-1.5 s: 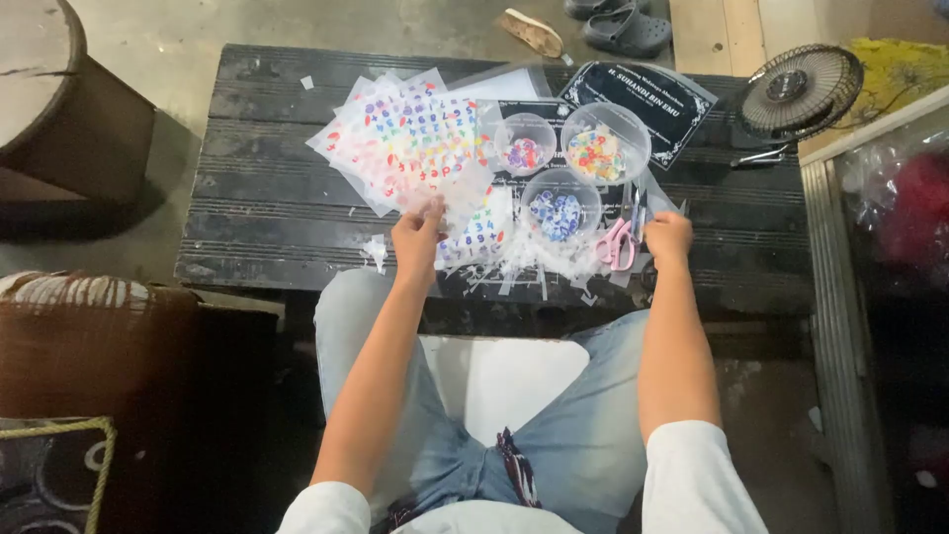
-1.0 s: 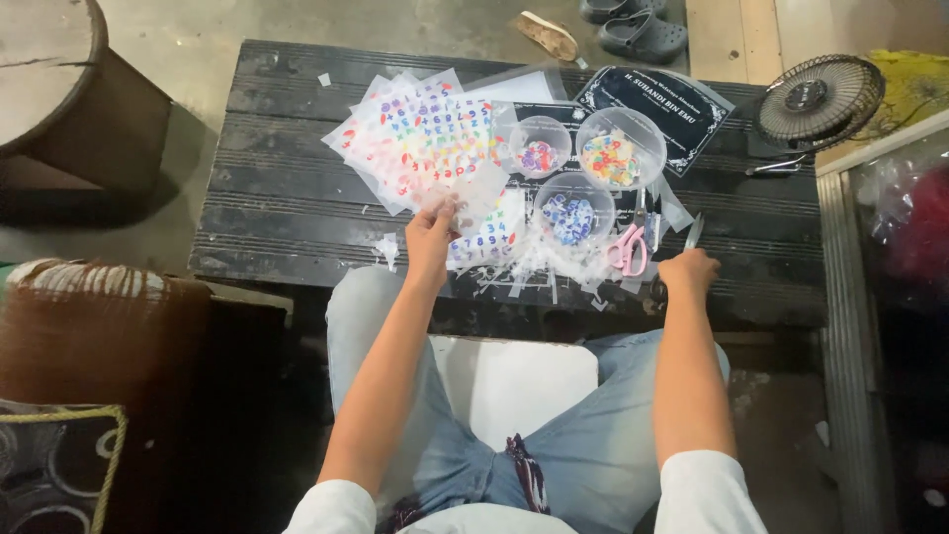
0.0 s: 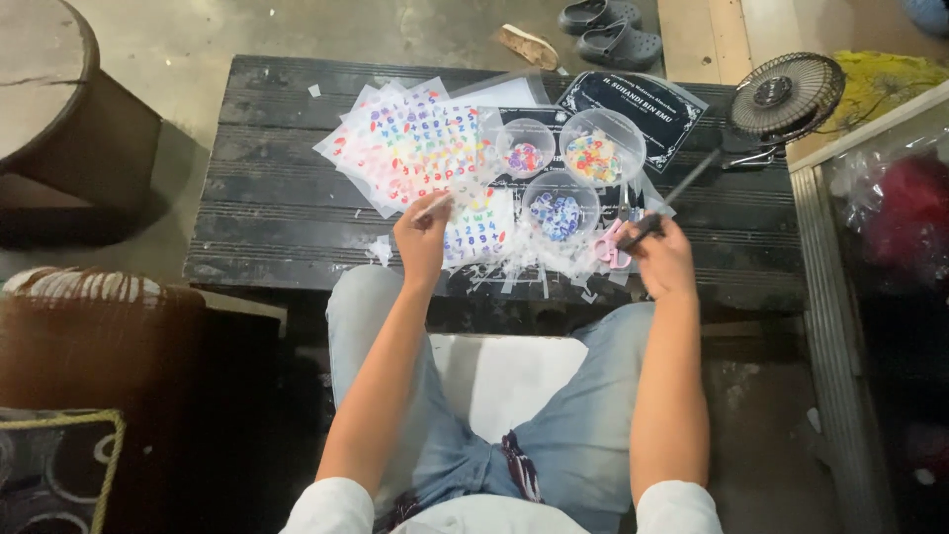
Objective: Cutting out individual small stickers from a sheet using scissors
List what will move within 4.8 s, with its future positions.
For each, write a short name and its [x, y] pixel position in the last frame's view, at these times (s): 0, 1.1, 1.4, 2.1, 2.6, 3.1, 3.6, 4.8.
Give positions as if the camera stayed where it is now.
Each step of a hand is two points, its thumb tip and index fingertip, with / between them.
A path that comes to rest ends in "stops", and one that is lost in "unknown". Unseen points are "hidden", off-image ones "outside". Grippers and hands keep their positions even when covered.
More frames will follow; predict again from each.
black-handled scissors: [663, 206] [587, 206] [579, 206] [571, 206] [531, 225] [523, 250] [524, 241] [512, 245]
small alphabet sticker sheet: [463, 193] [497, 219] [512, 223] [470, 190] [465, 188] [447, 181] [450, 181] [473, 196]
left hand: [446, 203]/[444, 195] [459, 212]/[472, 204] [499, 236]/[492, 233] [471, 217]/[463, 210] [465, 212]/[455, 204] [445, 204]/[435, 198] [435, 202]/[439, 199] [459, 209]/[459, 207]
right hand: [631, 229]/[643, 211] [544, 227]/[561, 210] [540, 230]/[558, 209] [534, 227]/[553, 208] [509, 243]/[515, 231] [507, 272]/[510, 253] [505, 276]/[513, 254] [496, 263]/[498, 259]

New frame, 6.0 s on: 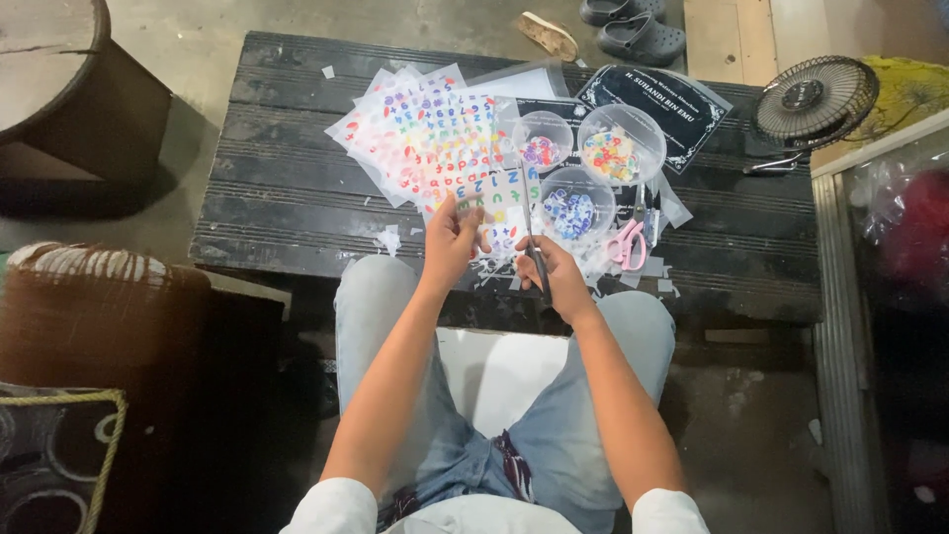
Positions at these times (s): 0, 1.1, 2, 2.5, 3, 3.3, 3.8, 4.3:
black-handled scissors: [531, 237] [529, 236] [530, 236] [529, 237] [543, 240] [599, 226] [573, 227] [569, 225]
small alphabet sticker sheet: [495, 194] [494, 192] [492, 191] [492, 192] [488, 188] [519, 226] [524, 251] [518, 239]
left hand: [479, 209]/[481, 195] [478, 209]/[479, 193] [475, 207]/[476, 190] [477, 210]/[478, 190] [470, 204]/[472, 194] [495, 226]/[493, 204] [504, 255]/[519, 240] [480, 209]/[458, 194]
right hand: [515, 253]/[516, 251] [511, 253]/[515, 254] [512, 255]/[516, 255] [513, 255]/[515, 254] [526, 244]/[526, 239] [568, 227]/[578, 220] [541, 254]/[556, 234] [535, 250]/[545, 233]

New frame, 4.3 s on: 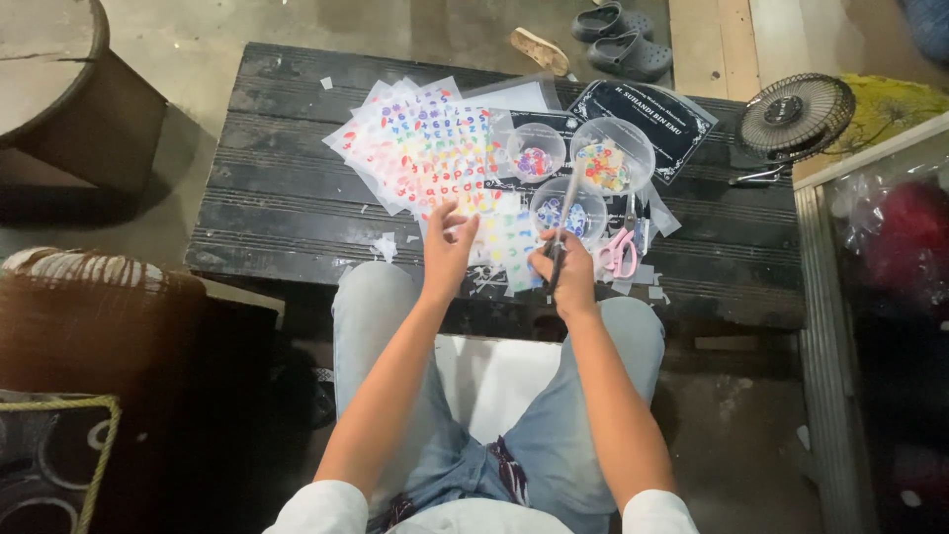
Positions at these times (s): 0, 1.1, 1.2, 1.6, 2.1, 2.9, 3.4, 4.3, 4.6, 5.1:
black-handled scissors: [562, 233] [552, 239] [531, 256] [505, 272] [516, 264] stops
small alphabet sticker sheet: [513, 246] [483, 213] [466, 201] [462, 200] [478, 207] [478, 201] stops
left hand: [476, 217]/[454, 203] [492, 229]/[490, 222] [478, 223]/[477, 215] [469, 213]/[466, 203] [498, 232]/[495, 222] [497, 227]/[495, 216] stops
right hand: [530, 257]/[539, 241] [522, 262]/[535, 244] [513, 284]/[520, 259] [494, 293]/[494, 286] [505, 283]/[503, 278] [498, 278]/[500, 273] stops

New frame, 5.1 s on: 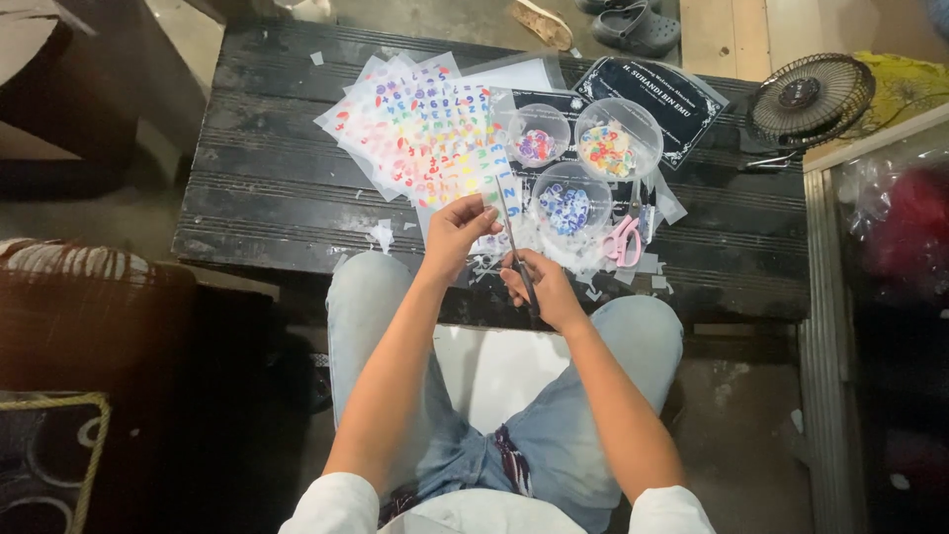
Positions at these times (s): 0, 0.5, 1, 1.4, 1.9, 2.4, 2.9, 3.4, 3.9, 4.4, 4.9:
black-handled scissors: [515, 249] [512, 249] [513, 250] [514, 250] [531, 244] [564, 221] [540, 218] [542, 218] [552, 214] [534, 209] [519, 212]
small alphabet sticker sheet: [476, 181] [475, 178] [477, 177] [478, 176] [477, 180] [504, 201] [484, 200] [478, 200] [477, 202] [475, 205] [475, 218]
left hand: [495, 212]/[491, 198] [492, 213]/[489, 199] [494, 214]/[489, 198] [484, 204]/[486, 198] [485, 203]/[484, 199] [520, 230]/[517, 224] [510, 218]/[508, 220] [501, 212]/[499, 209] [514, 225]/[509, 219] [514, 224]/[507, 225] [514, 226]/[503, 247]
right hand: [498, 268]/[501, 268] [498, 271]/[502, 269] [499, 270]/[501, 269] [501, 272]/[505, 270] [503, 256]/[510, 246] [523, 230]/[544, 220] [511, 229]/[528, 212] [504, 238]/[532, 214] [516, 230]/[534, 215] [518, 232]/[533, 216] [518, 231]/[527, 218]

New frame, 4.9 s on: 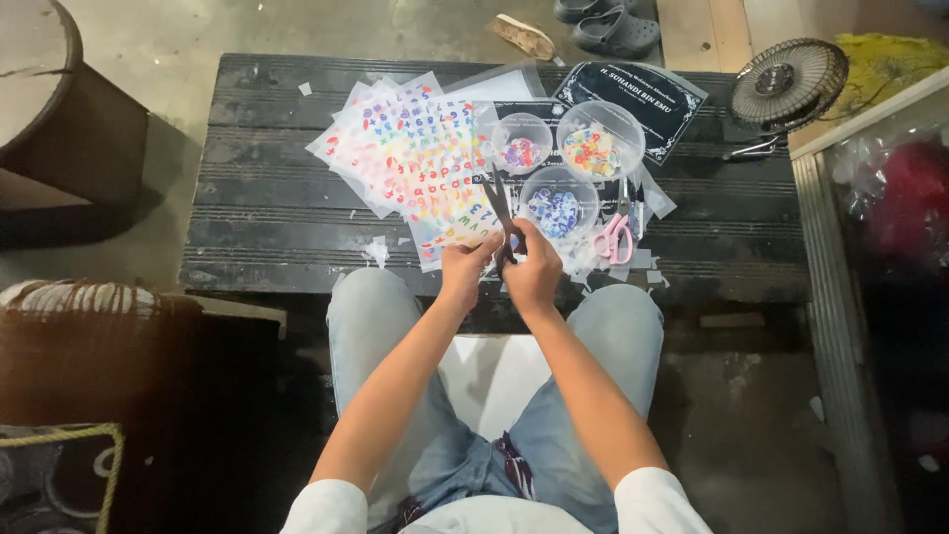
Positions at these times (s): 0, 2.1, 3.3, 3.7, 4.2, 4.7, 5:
black-handled scissors: [506, 220] [565, 221] [564, 213] [568, 217] [555, 214] [539, 221] [547, 226]
small alphabet sticker sheet: [466, 228] [449, 210] stops
right hand: [507, 238]/[513, 224] [535, 232]/[554, 215] [533, 234]/[550, 215] [539, 233]/[554, 217] [524, 239]/[539, 219] [511, 249]/[526, 223] [523, 247]/[538, 216]

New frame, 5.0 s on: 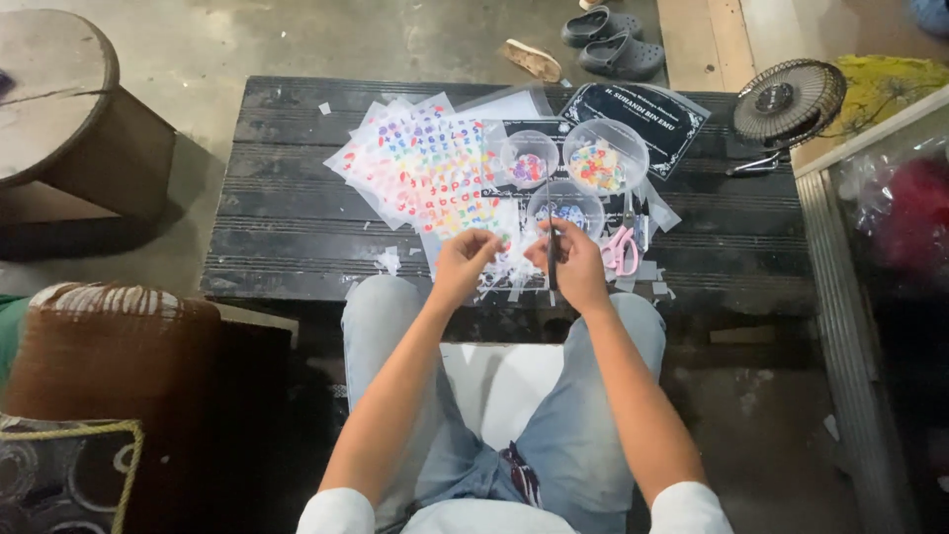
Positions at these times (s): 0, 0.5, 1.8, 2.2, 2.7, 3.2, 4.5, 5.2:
black-handled scissors: [552, 233] [519, 247] [510, 254] [513, 250] [510, 254] stops
tiny cut-out letter sticker: [503, 242] [493, 224] [491, 238] [484, 238] [481, 238] [483, 237] stops
left hand: [499, 242]/[500, 242] [483, 218]/[488, 219] [483, 228]/[491, 232] [476, 225]/[484, 231] [470, 223]/[481, 231] [473, 227]/[484, 233] [484, 230]/[492, 235] [480, 231]/[491, 239]
right hand: [528, 253]/[543, 223] [510, 266]/[509, 257] [503, 284]/[502, 263] [505, 281]/[505, 258] [499, 284]/[501, 261] [501, 286]/[499, 268] [506, 285]/[504, 268] [509, 286]/[507, 271]

